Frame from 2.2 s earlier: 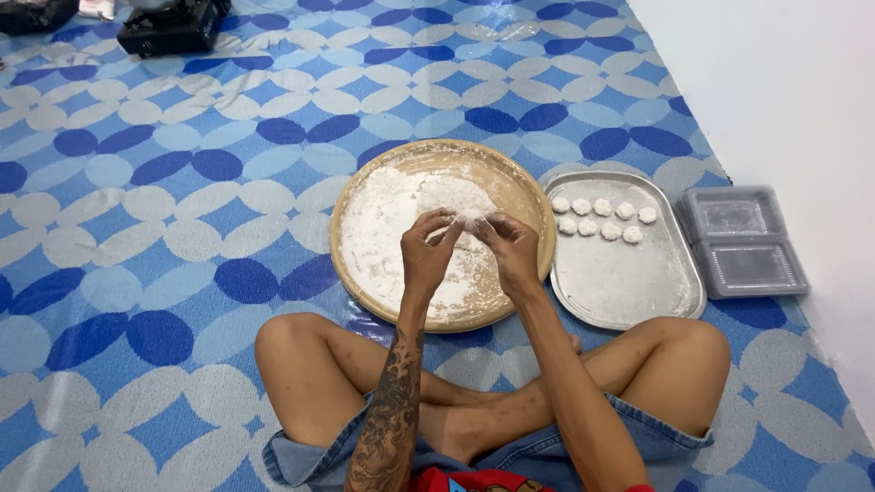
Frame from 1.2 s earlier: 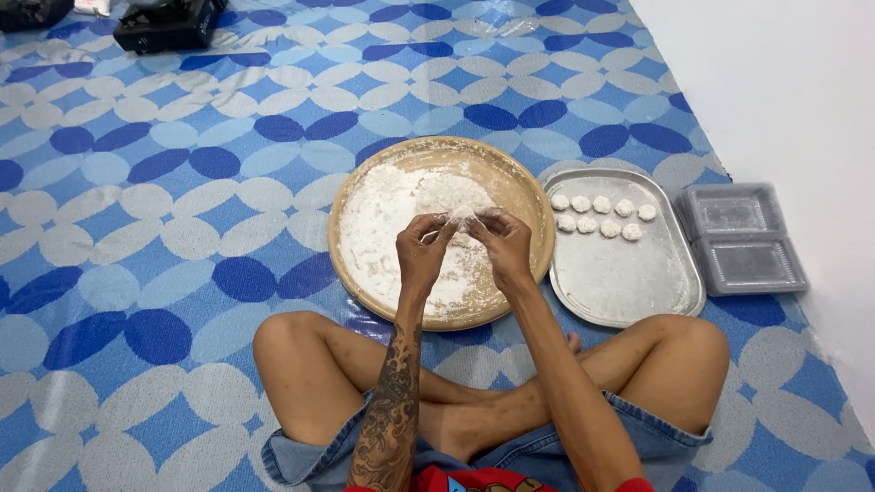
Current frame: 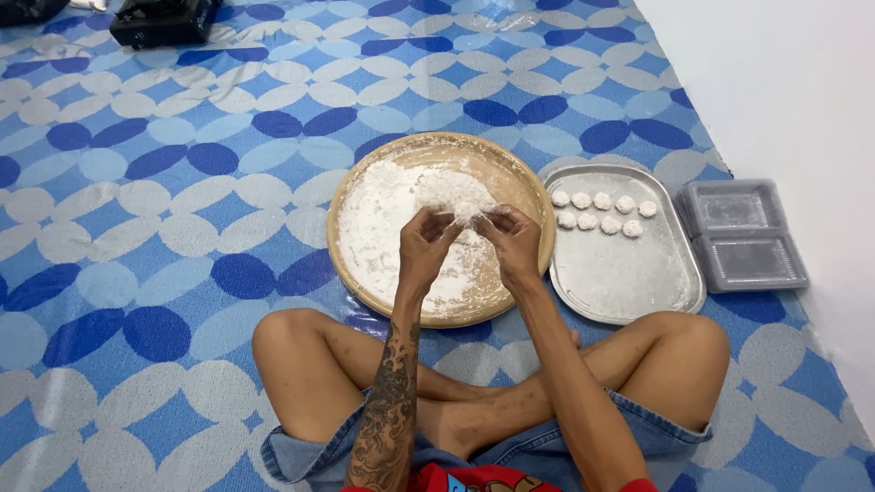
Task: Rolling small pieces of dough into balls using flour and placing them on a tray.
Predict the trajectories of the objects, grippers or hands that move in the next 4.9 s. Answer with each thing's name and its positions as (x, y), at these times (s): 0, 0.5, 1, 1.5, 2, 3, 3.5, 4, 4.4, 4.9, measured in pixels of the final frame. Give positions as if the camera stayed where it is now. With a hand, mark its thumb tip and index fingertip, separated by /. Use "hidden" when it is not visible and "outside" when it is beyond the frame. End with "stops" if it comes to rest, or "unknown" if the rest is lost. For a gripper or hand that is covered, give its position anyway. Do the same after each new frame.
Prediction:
small floured dough ball: (465, 213) (468, 215) (472, 202) (479, 190) (481, 178) (457, 205) (459, 217) (457, 220) (460, 218) (533, 196)
left hand: (464, 224)/(453, 212) (467, 223)/(459, 212) (467, 212)/(455, 196) (468, 201)/(466, 192) (471, 187)/(466, 181) (455, 216)/(449, 207) (455, 228)/(451, 219) (457, 232)/(450, 223) (457, 227)/(454, 222) (533, 209)/(525, 199)
right hand: (474, 216)/(485, 208) (477, 216)/(484, 209) (476, 209)/(484, 201) (484, 198)/(487, 193) (486, 186)/(486, 182) (462, 218)/(466, 208) (465, 235)/(470, 222) (463, 238)/(468, 224) (466, 234)/(473, 219) (535, 207)/(544, 195)

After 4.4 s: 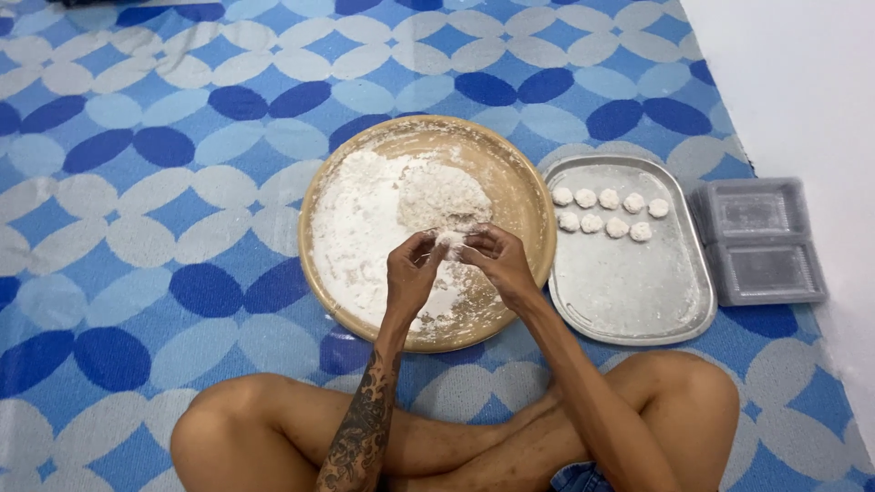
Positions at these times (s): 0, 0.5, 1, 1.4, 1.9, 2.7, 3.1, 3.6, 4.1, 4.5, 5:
small floured dough ball: (450, 241) (536, 212) (659, 228) (662, 236) stops
left hand: (446, 246)/(443, 239) (534, 221)/(525, 207) (632, 233)/(640, 217) (640, 237)/(647, 218) (618, 234)/(625, 220) (412, 233)/(409, 208) (434, 235)/(437, 209) (465, 221)/(471, 194) (404, 223)/(401, 200) (391, 225)/(390, 208) (390, 228)/(388, 211)
right hand: (457, 252)/(465, 233) (536, 220)/(547, 204) (661, 237)/(670, 225) (663, 241)/(673, 233) (672, 231)/(680, 222) (490, 207)/(496, 199) (480, 212)/(488, 209) (484, 221)/(492, 217) (474, 185)/(481, 179) (435, 193)/(453, 178) (429, 200)/(455, 186)

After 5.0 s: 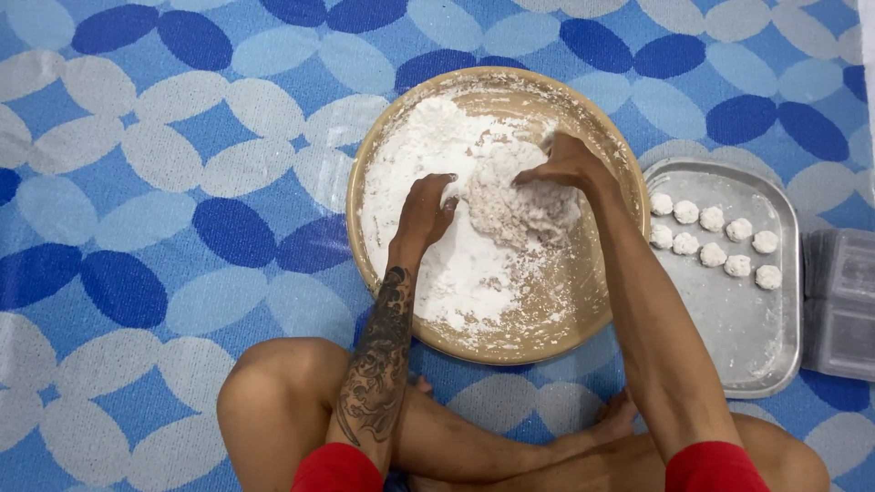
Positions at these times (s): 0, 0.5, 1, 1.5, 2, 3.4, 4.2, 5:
large lump of dough: (520, 195) (520, 202) (468, 208) (451, 201) (477, 205) (500, 222) stops
left hand: (453, 198)/(453, 177) (436, 180)/(435, 157) (405, 168)/(397, 148) (412, 177)/(406, 163) (426, 179)/(420, 167) (482, 189)/(487, 144) (497, 222)/(472, 188) (497, 221)/(478, 193)
right hand: (511, 179)/(543, 167) (511, 198)/(527, 166) (449, 245)/(467, 211) (451, 223)/(468, 190) (477, 256)/(479, 222) (502, 196)/(509, 179) (481, 193)/(490, 177) (519, 191)/(503, 160)

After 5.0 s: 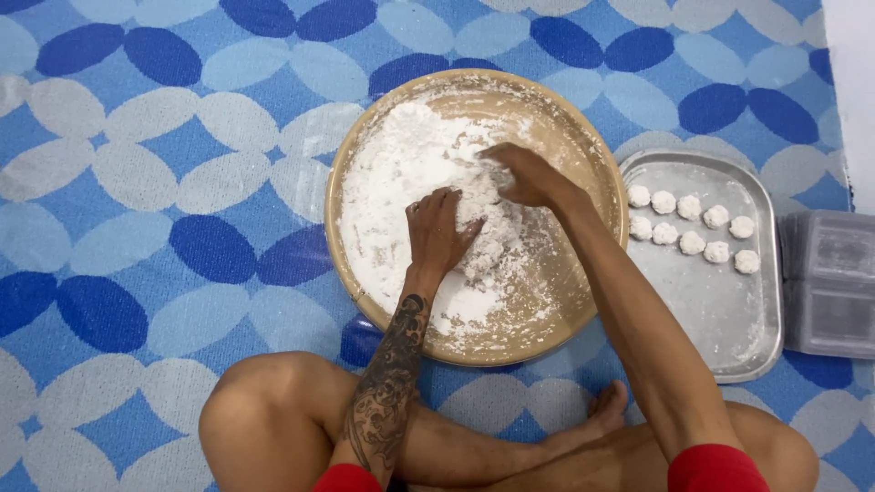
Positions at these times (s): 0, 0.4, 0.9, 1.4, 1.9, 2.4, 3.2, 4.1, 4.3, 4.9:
small floured dough piece: hidden hidden (527, 167) (502, 175) (534, 165) (553, 149) (564, 113) (456, 290) (451, 296) (455, 288)
left hand: (480, 221)/(459, 194) (480, 223)/(460, 198) (479, 224)/(458, 201) (481, 222)/(459, 200) (480, 223)/(461, 199) (479, 225)/(461, 200) (482, 221)/(460, 197) (422, 259)/(417, 224) (420, 269)/(417, 238) (427, 269)/(427, 248)
right hand: (500, 190)/(482, 160) (491, 202)/(484, 188) (523, 180)/(524, 163) (483, 185)/(494, 170) (523, 179)/(535, 160) (547, 157)/(561, 139) (561, 131)/(570, 114) (458, 303)/(454, 295) (443, 313)/(448, 293) (461, 297)/(458, 295)

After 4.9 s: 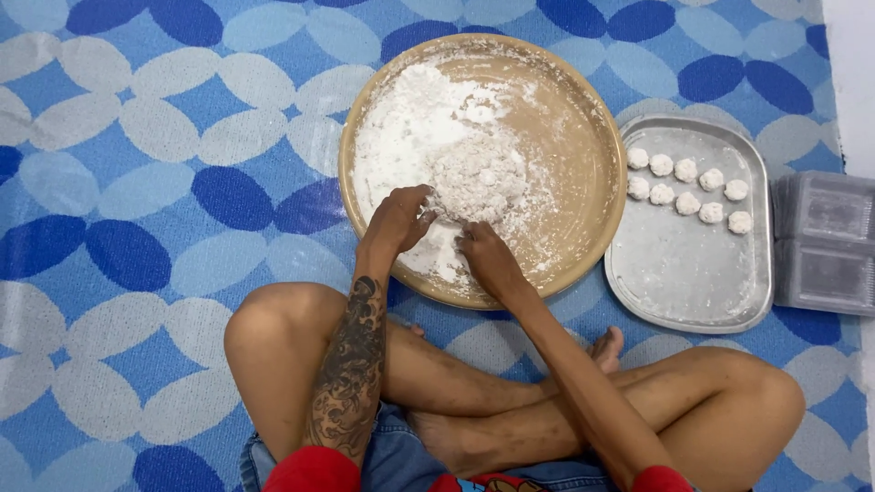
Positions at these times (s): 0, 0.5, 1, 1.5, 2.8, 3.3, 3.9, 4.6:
small floured dough piece: (458, 242) (464, 243) (468, 245) (471, 244) (515, 199) stops
left hand: (432, 217)/(432, 199) (435, 215)/(436, 210) (438, 212)/(440, 208) (450, 215)/(453, 210) (508, 213)/(504, 197) (502, 203)/(499, 201) (510, 211)/(505, 193) (498, 207)/(498, 194)
right hand: (463, 250)/(460, 248) (463, 267)/(468, 254) (474, 253)/(474, 248) (472, 260)/(476, 249) (521, 206)/(530, 193) (520, 208)/(531, 197) (520, 204)/(524, 197) (512, 209)/(514, 199)

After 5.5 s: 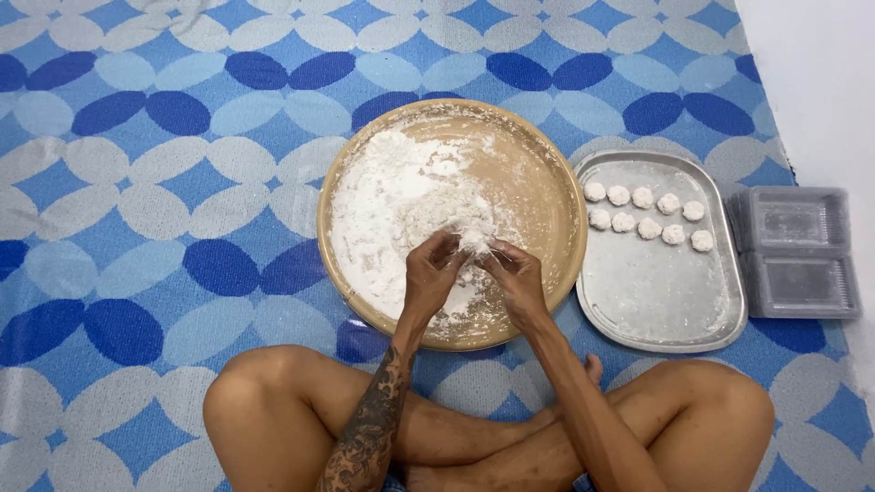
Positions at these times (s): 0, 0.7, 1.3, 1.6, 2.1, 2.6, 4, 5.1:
right hand: (476, 254)/(481, 243) (490, 249)/(504, 240) (475, 257)/(483, 240) (493, 249)/(503, 239) (486, 256)/(500, 244) (485, 248)/(493, 240) (487, 253)/(500, 243) (485, 256)/(491, 242)

